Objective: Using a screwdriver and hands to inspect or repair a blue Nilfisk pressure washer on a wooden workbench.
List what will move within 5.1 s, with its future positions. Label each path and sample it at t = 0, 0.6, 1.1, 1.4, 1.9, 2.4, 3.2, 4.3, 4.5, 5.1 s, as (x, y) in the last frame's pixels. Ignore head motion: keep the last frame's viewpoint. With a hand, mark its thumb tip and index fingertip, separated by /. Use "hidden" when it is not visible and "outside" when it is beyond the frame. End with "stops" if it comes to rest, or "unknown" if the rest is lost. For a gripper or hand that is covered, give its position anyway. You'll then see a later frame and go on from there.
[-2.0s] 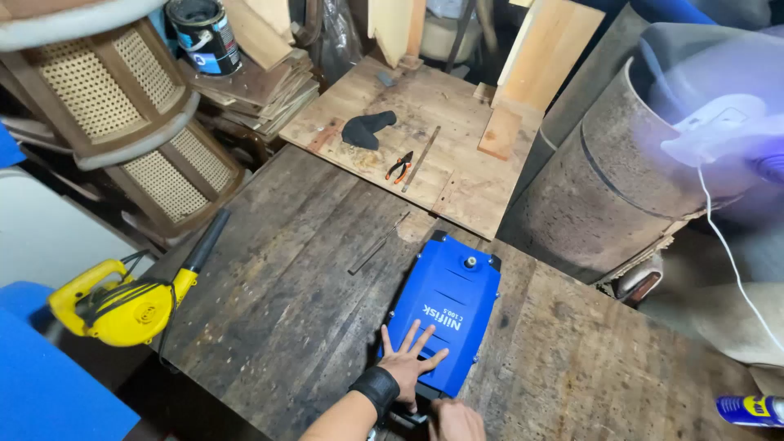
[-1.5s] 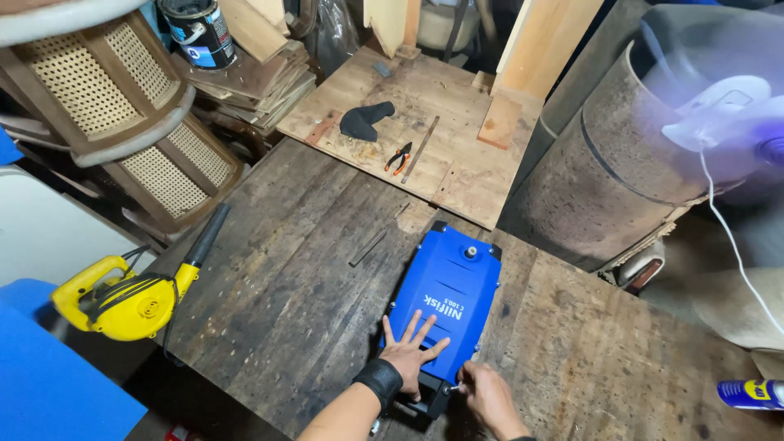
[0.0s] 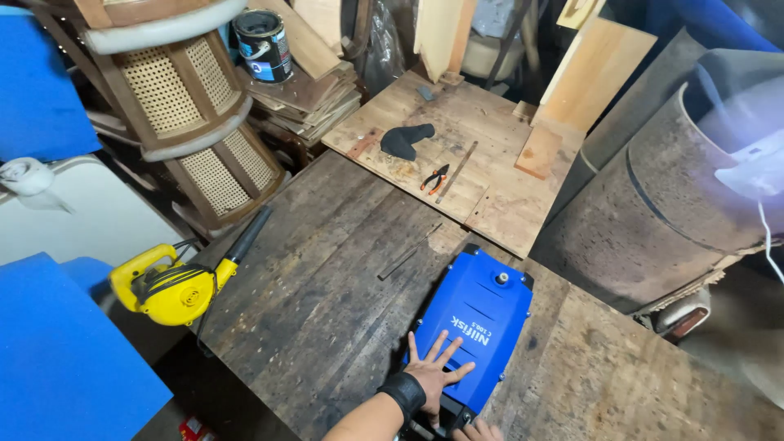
blue Nilfisk pressure washer: (472, 333) (471, 331) (466, 323) (465, 321) (451, 329) (460, 327) (459, 322) (471, 326) (465, 325) (459, 325)
small metal hex key: hidden (472, 379) (477, 411) (474, 410) hidden hidden hidden hidden (473, 396) (459, 377)
left hand: (432, 431)/(473, 365) (432, 429)/(471, 365) (441, 404)/(470, 354) (439, 403)/(469, 354) (425, 413)/(455, 363) (430, 408)/(461, 359) (426, 422)/(462, 360) (440, 396)/(464, 339) stops
right hand: outside (480, 388)/(479, 375) (486, 419)/(488, 420) (482, 417)/(483, 415) (470, 417)/(468, 411) (462, 409)/(462, 403) (458, 400)/(457, 396) (463, 386)/(466, 379) (481, 403)/(480, 396) (466, 380)/(466, 371)

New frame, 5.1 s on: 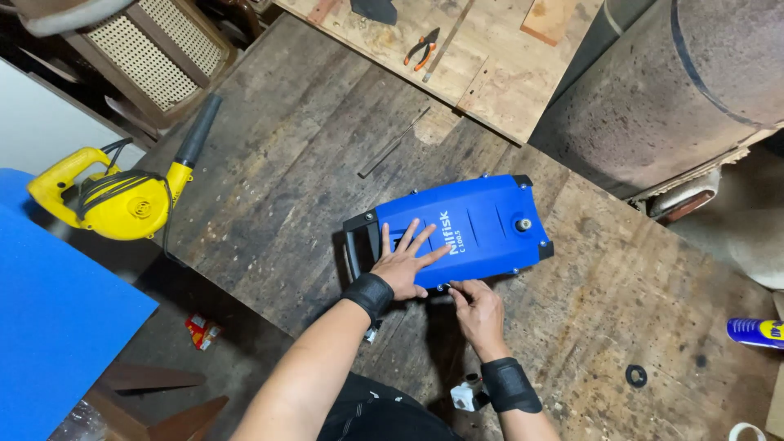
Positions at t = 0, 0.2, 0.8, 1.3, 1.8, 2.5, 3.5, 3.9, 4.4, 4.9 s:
left hand: (424, 300)/(449, 249) (425, 300)/(451, 249) (423, 301)/(449, 250) (422, 296)/(449, 246) (427, 303)/(454, 253) (416, 302)/(444, 252) (424, 314)/(441, 237) (437, 313)/(447, 240) (447, 262)/(450, 240) (426, 284)/(444, 244)
right hand: (454, 291)/(454, 282) (453, 292)/(454, 283) (450, 296)/(452, 292) (459, 281)/(455, 275) (456, 291)/(456, 279) (445, 290)/(444, 282) (429, 300)/(428, 297) (466, 295)/(466, 284) (447, 277)/(440, 266) (431, 302)/(427, 290)

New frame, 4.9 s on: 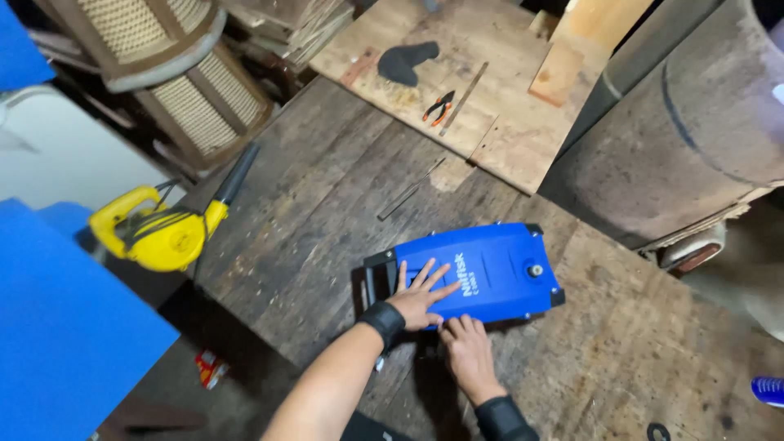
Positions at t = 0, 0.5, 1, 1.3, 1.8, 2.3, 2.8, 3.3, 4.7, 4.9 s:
blue Nilfisk pressure washer: (463, 277) (463, 268) (474, 254) (467, 264) (467, 265) (472, 255) (464, 265) (461, 266) (470, 278) (469, 280)
small metal hex key: (449, 333) (440, 337) (440, 341) (467, 332) (466, 326) (477, 327) (462, 322) (456, 326) (451, 340) (454, 331)
left hand: (439, 320)/(457, 281) (438, 320)/(457, 280) (445, 315)/(466, 274) (448, 317)/(463, 273) (450, 326)/(463, 272) (469, 405)/(495, 298) (445, 322)/(440, 257) (444, 322)/(439, 257) (418, 326)/(440, 264) (418, 326)/(441, 266)
right hand: (445, 339)/(440, 326) (447, 363)/(445, 355) (451, 366)/(449, 359) (477, 343)/(477, 343) (477, 334)/(479, 332) (481, 332)/(484, 328) (472, 330)/(475, 328) (466, 334)/(469, 331) (450, 367)/(450, 360) (471, 352)/(466, 344)

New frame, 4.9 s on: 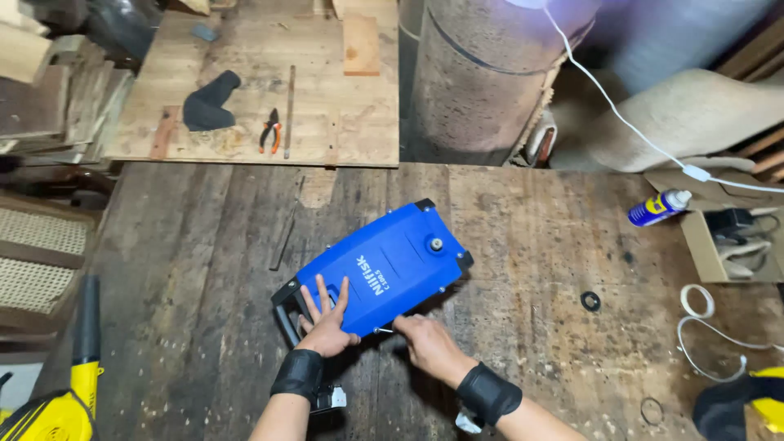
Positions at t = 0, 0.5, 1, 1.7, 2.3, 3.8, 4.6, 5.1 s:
blue Nilfisk pressure washer: (372, 277) (373, 275) (374, 271) (368, 278) (368, 278) (363, 279) (383, 292) (381, 298)
small metal hex key: (386, 330) hidden hidden (372, 321) hidden (464, 310) (486, 351) (470, 329)
left hand: (360, 344)/(346, 279) (345, 316)/(346, 279) (344, 314)/(349, 277) (348, 311)/(345, 277) (348, 311)/(345, 275) (430, 296)/(435, 234) (410, 326)/(382, 269) (372, 331)/(338, 284)
right hand: (410, 337)/(403, 333) (355, 336)/(346, 327) (366, 347)/(356, 341) (385, 321)/(379, 318) (377, 332)/(357, 327) (474, 315)/(474, 308) (491, 358)/(485, 346) (475, 331)/(469, 322)

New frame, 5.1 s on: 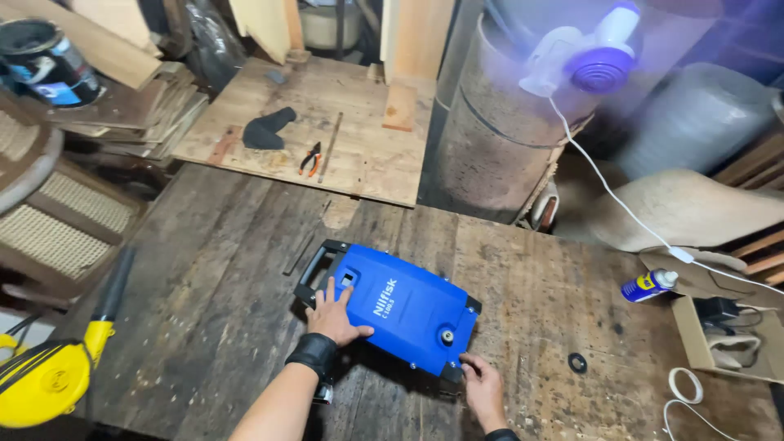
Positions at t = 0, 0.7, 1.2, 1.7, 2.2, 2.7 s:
blue Nilfisk pressure washer: (387, 306) (376, 335) (381, 316) stops
left hand: (371, 337)/(349, 288) (357, 365)/(335, 316) (355, 341)/(343, 299) (351, 346)/(340, 289) (357, 349)/(341, 294) (366, 352)/(341, 299)
right hand: (466, 366)/(462, 357) (456, 372)/(453, 362) (460, 363)/(459, 352) (461, 395)/(458, 375) (467, 380)/(461, 363) (472, 361)/(465, 345)

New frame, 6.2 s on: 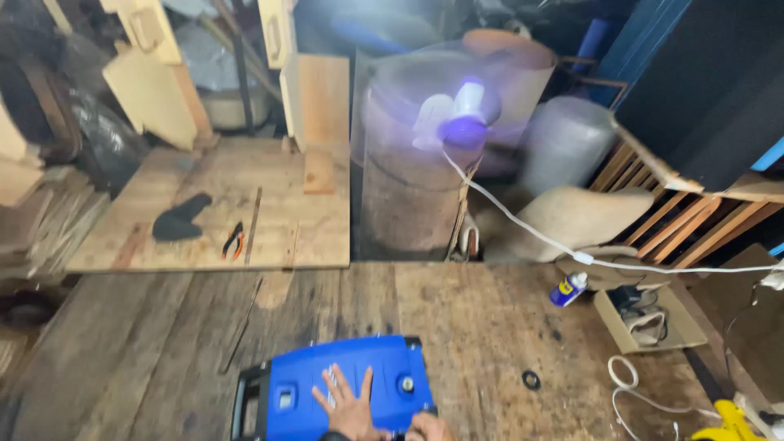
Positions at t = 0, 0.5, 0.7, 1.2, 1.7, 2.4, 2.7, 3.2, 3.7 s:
left hand: (389, 437)/(365, 367) (390, 425)/(365, 354) (391, 427)/(365, 355) (388, 428)/(363, 357) (389, 429)/(363, 357) (385, 432)/(363, 356) (377, 404)/(363, 355) (382, 382)/(363, 358) (392, 420)/(363, 359)
right hand: (411, 435)/(416, 433) (406, 423)/(416, 421) (407, 422)/(412, 418) (409, 420)/(411, 419) (405, 420)/(411, 398) (395, 410)/(399, 392) (372, 405)/(377, 399) outside/(377, 440) (418, 438)/(415, 435)

